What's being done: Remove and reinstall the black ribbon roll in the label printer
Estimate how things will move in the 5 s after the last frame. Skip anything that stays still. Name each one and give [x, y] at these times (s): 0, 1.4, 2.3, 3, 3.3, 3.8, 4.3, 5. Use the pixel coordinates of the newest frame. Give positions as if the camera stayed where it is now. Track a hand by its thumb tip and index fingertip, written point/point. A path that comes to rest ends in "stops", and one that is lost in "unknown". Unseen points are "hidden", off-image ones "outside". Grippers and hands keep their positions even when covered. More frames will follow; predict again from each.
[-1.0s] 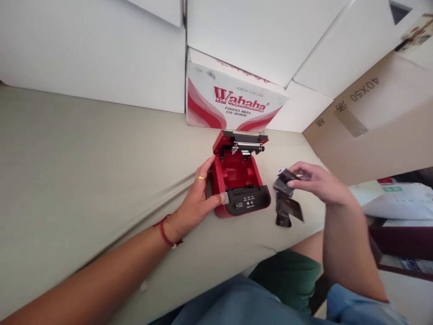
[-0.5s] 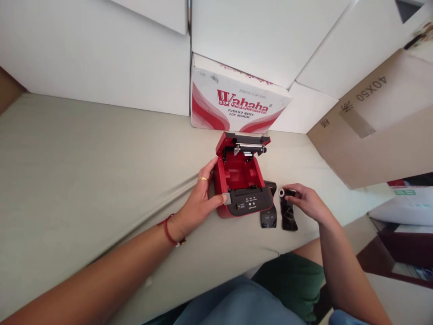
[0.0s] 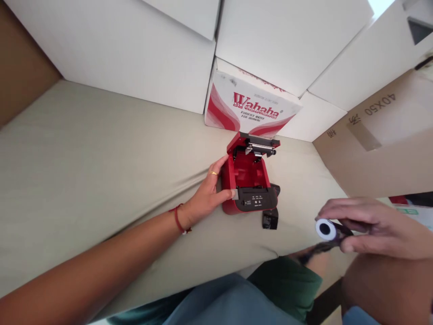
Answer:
black ribbon roll: [332, 233] [246, 177] [246, 177] [246, 177] hidden hidden hidden [247, 179]
left hand: [233, 192]/[230, 155] [234, 192]/[231, 155] [241, 218]/[268, 211] [244, 213]/[261, 211] [243, 213]/[261, 212] [236, 195]/[232, 157] [234, 193]/[220, 150] [235, 192]/[227, 155]
right hand: [324, 239]/[308, 224] [249, 191]/[242, 187] [266, 215]/[255, 204] [276, 147]/[259, 146] [267, 192]/[255, 182] [270, 206]/[256, 196] [267, 223]/[255, 208] [256, 174]/[249, 174]

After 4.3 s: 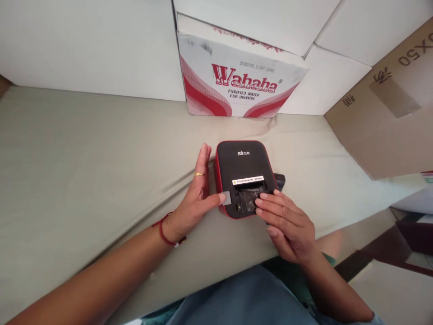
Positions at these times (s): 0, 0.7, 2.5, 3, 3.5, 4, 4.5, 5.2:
black ribbon roll: hidden [241, 176] [285, 184] [285, 208] stops
black ribbon roll: [279, 182] [279, 182] [279, 182] [307, 198] [252, 176] [242, 163] [241, 172] [241, 172]
left hand: [227, 195]/[205, 145] [229, 192]/[217, 148] [225, 191]/[220, 149] [225, 186]/[220, 150] [222, 181]/[219, 152] [224, 181]/[219, 153] [223, 181]/[220, 152] [235, 219]/[256, 211]
right hand: [267, 226]/[252, 212] [252, 167]/[245, 167] [288, 173]/[277, 167] [310, 201]/[302, 190] [259, 177]/[248, 165] [247, 163]/[240, 153] [251, 179]/[241, 171] [264, 225]/[252, 202]

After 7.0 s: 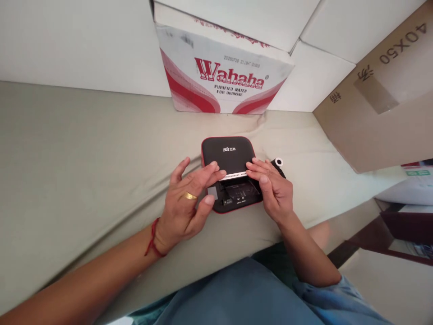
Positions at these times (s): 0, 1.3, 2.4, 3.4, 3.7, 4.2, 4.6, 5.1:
black ribbon roll: [277, 166] [277, 166] [277, 166] [281, 169] [301, 158] [269, 187] [237, 162] [227, 167]
black ribbon roll: [227, 169] [227, 169] [265, 173] [261, 217] stops
left hand: [210, 195]/[218, 162] [217, 195]/[200, 143] [217, 191]/[207, 145] stops
right hand: [259, 176]/[241, 175] [262, 209]/[246, 206] [267, 181]/[265, 168] [277, 168]/[277, 162] [298, 172]/[302, 151] [272, 200]/[264, 178] [245, 165]/[240, 157] [239, 158]/[232, 160]

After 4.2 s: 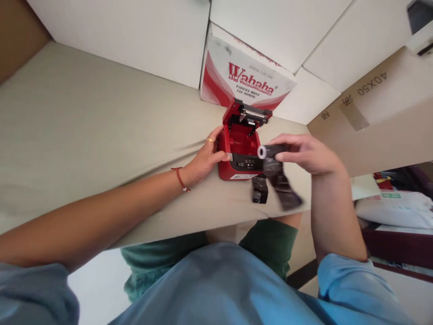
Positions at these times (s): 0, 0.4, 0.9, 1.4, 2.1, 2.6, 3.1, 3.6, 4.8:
black ribbon roll: [273, 155] [246, 145] [237, 146] stops
right hand: [276, 158]/[269, 149] [252, 147]/[249, 142] [249, 139]/[242, 143] [244, 139]/[238, 139] [254, 177]/[245, 166] [253, 189]/[244, 179] [292, 131]/[274, 128] [285, 104]/[256, 110] [260, 169]/[249, 162]

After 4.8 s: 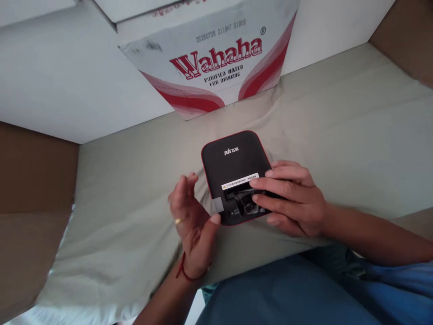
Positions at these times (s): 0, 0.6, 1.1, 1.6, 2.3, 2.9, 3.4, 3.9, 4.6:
black ribbon roll: [238, 167] [238, 167] [238, 167] [236, 173] [321, 156] [324, 169] stops
black ribbon roll: [296, 189] [296, 189] [296, 189] [296, 189] [296, 189] [289, 188] [260, 169] [241, 167] [238, 169]
left hand: [221, 214]/[184, 181] [220, 204]/[187, 156] [221, 204]/[198, 158] [221, 205]/[209, 159] stops
right hand: [266, 218]/[252, 201] [264, 216]/[252, 207] [247, 173]/[249, 183] [228, 159]/[233, 168] [338, 161]/[316, 150] [289, 180]/[282, 174] [265, 179]/[267, 164] [233, 157]/[238, 157] [261, 214]/[242, 192]

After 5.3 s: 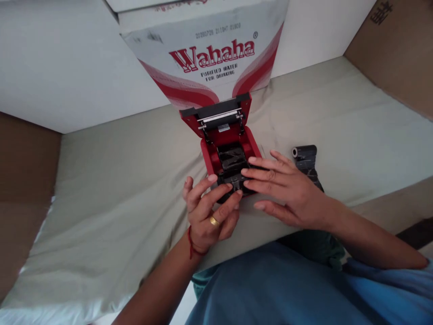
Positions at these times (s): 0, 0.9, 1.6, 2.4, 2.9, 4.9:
red and black label printer with hinged lid: [228, 150] [231, 157] stops
black ribbon roll: [231, 156] hidden hidden hidden hidden [299, 135]
left hand: [232, 206]/[246, 200] [229, 201]/[243, 200] [194, 187]/[201, 155] [210, 186]/[185, 147] [214, 184]/[185, 141] [212, 182]/[203, 145]
right hand: [255, 203]/[238, 188] [256, 165]/[240, 163] [255, 164]/[239, 163] [256, 194]/[242, 184] [257, 198]/[244, 187] [288, 138]/[283, 119]

